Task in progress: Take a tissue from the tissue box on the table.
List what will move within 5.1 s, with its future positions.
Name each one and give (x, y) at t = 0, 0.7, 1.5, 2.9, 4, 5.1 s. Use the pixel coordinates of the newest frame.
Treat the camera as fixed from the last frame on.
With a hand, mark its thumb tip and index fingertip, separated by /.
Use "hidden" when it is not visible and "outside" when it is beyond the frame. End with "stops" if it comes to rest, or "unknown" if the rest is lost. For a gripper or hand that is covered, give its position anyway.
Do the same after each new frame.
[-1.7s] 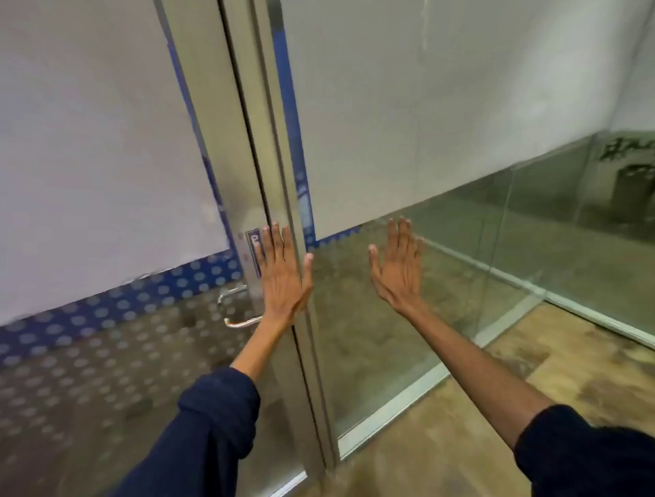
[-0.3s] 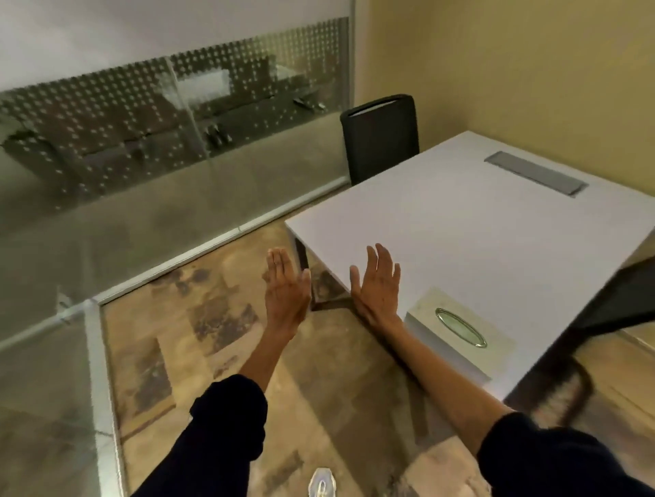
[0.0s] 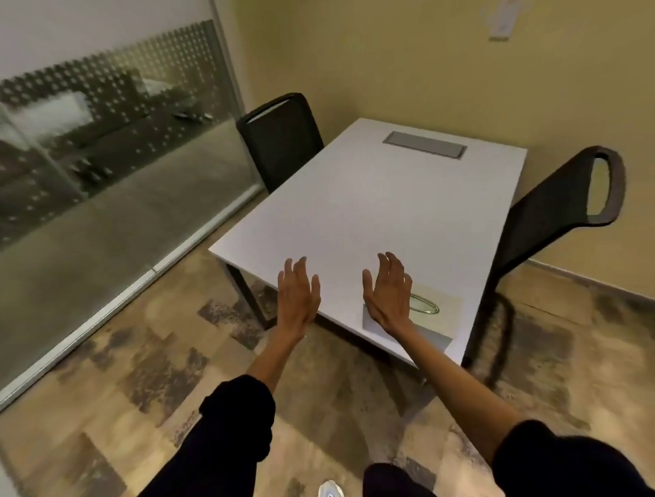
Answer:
white tissue: hidden hidden hidden hidden (417, 302) (438, 264)
left hand: (315, 275)/(302, 258) (400, 283)/(399, 284) (408, 292)/(405, 299) (413, 293)/(409, 297) (406, 296)/(411, 295) (425, 264)/(427, 270)
right hand: (370, 271)/(382, 257) (438, 292)/(442, 285) (423, 300)/(421, 305) (421, 299)/(422, 300) (422, 299)/(424, 298) (451, 266)/(450, 267)

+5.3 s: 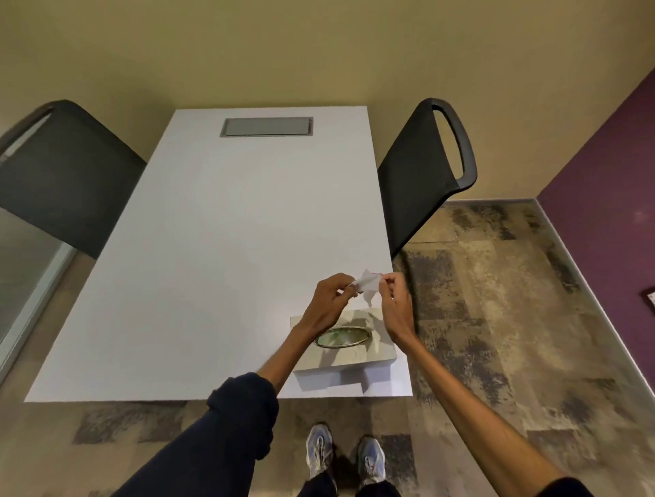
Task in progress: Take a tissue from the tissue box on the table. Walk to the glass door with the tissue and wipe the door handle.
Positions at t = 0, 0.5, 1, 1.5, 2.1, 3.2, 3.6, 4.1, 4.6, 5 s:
white tissue: (368, 284) (409, 280) (514, 338) outside outside hidden hidden hidden hidden hidden
left hand: (354, 285)/(360, 293) (391, 254)/(398, 261) (479, 320)/(482, 308) outside outside unknown
right hand: (383, 281)/(380, 283) (420, 289)/(424, 285) (538, 353)/(545, 348) outside outside unknown

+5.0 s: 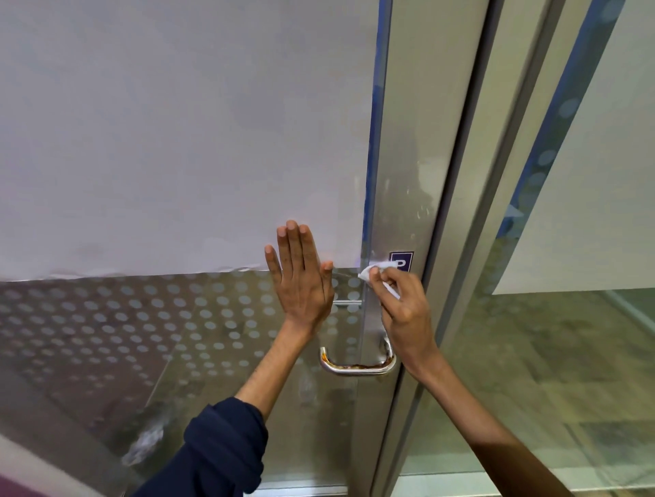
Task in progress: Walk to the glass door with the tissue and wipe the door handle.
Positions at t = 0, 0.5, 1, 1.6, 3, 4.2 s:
white tissue: (377, 272) (371, 282) (367, 270) (369, 255) (365, 299) (363, 311)
right hand: (387, 285)/(378, 262) (379, 292)/(373, 275) (387, 278)/(375, 260) (389, 261)/(375, 254) (382, 305)/(369, 294) (389, 316)/(376, 314)

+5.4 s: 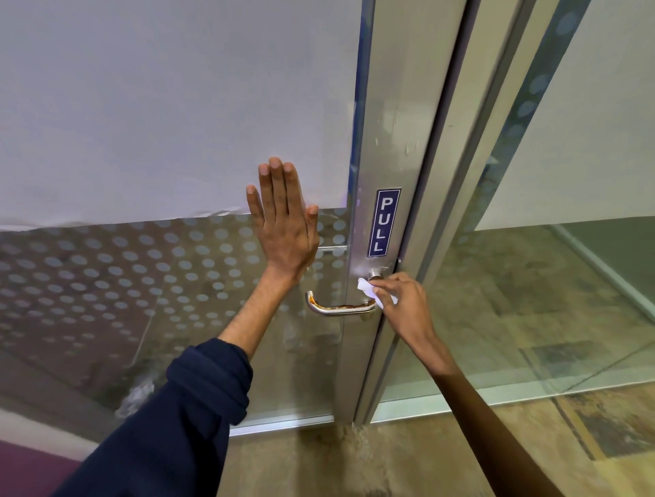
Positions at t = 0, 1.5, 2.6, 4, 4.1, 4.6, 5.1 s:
white tissue: (369, 291) (310, 311) (363, 313) (323, 311) (310, 307) (343, 312) (368, 295)
right hand: (376, 288)/(370, 279) (312, 292)/(317, 299) (362, 305)/(363, 310) (327, 305)/(327, 304) (312, 297)/(314, 299) (352, 311)/(345, 306) (380, 294)/(368, 290)

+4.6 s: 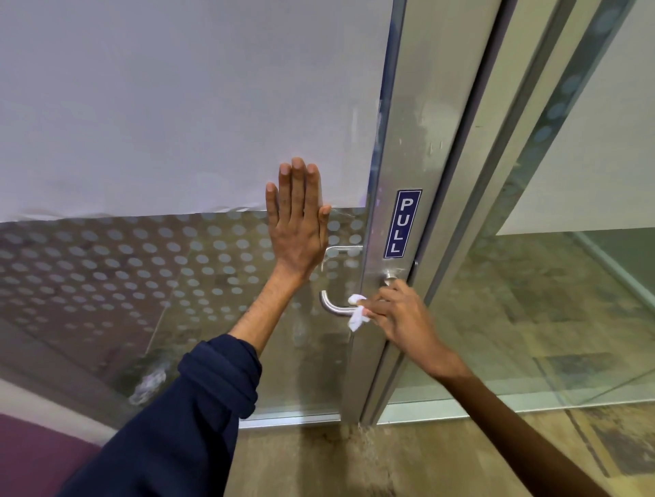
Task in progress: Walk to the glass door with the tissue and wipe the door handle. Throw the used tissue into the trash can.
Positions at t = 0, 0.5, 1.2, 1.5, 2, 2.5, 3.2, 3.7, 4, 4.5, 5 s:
white tissue: (357, 313) (382, 296) (319, 297) (317, 290) (364, 311) (380, 297) (340, 304) (273, 337) (214, 387) (50, 487) outside
left hand: (317, 198)/(297, 160) (317, 198)/(297, 160) (316, 199)/(296, 161) (316, 199)/(296, 161) (316, 199)/(296, 160) (317, 199)/(296, 160) (309, 246)/(314, 226) (260, 331)/(266, 323) (192, 391)/(199, 385) outside/(20, 495) outside
right hand: (366, 312)/(359, 307) (394, 296)/(382, 291) (323, 293)/(328, 296) (324, 280)/(333, 297) (368, 308)/(362, 300) (388, 295)/(380, 289) (344, 306)/(344, 283) (284, 339)/(274, 302) (224, 380)/(215, 364) (81, 468)/(65, 462) outside

